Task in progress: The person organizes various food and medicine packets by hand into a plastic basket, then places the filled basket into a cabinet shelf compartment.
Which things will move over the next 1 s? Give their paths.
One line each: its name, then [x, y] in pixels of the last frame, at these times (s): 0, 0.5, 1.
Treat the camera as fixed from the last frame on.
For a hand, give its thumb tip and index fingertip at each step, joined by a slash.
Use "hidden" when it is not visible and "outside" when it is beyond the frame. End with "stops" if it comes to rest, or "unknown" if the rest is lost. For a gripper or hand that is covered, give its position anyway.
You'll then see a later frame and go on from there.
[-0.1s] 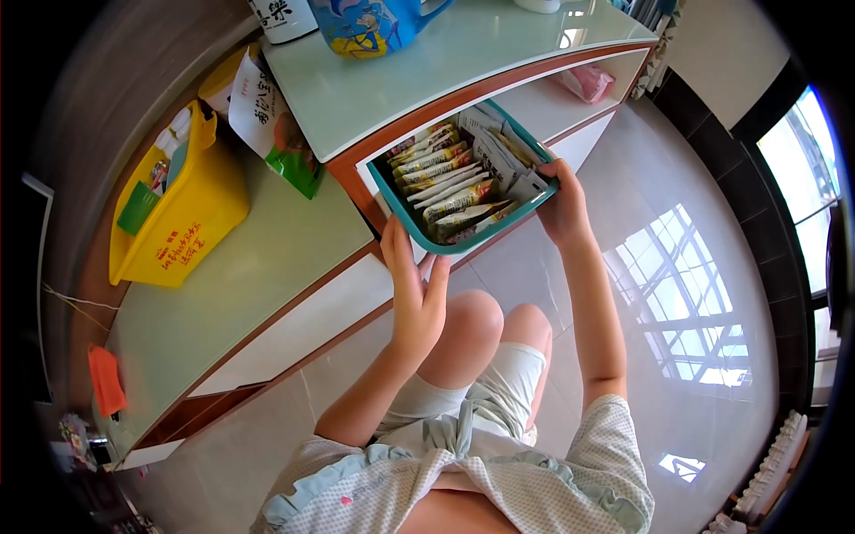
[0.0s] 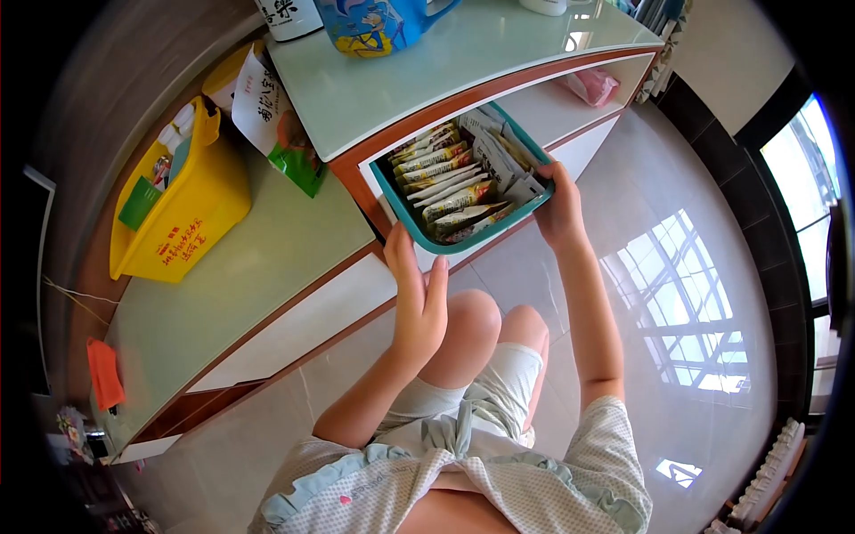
teal plastic basket filled with packets: [461, 176] [443, 153] [432, 147]
left hand: [443, 261]/[409, 217] [457, 255]/[432, 199] [439, 232]/[408, 183]
right hand: [541, 163]/[522, 147] [504, 120]/[493, 124] [490, 112]/[478, 117]

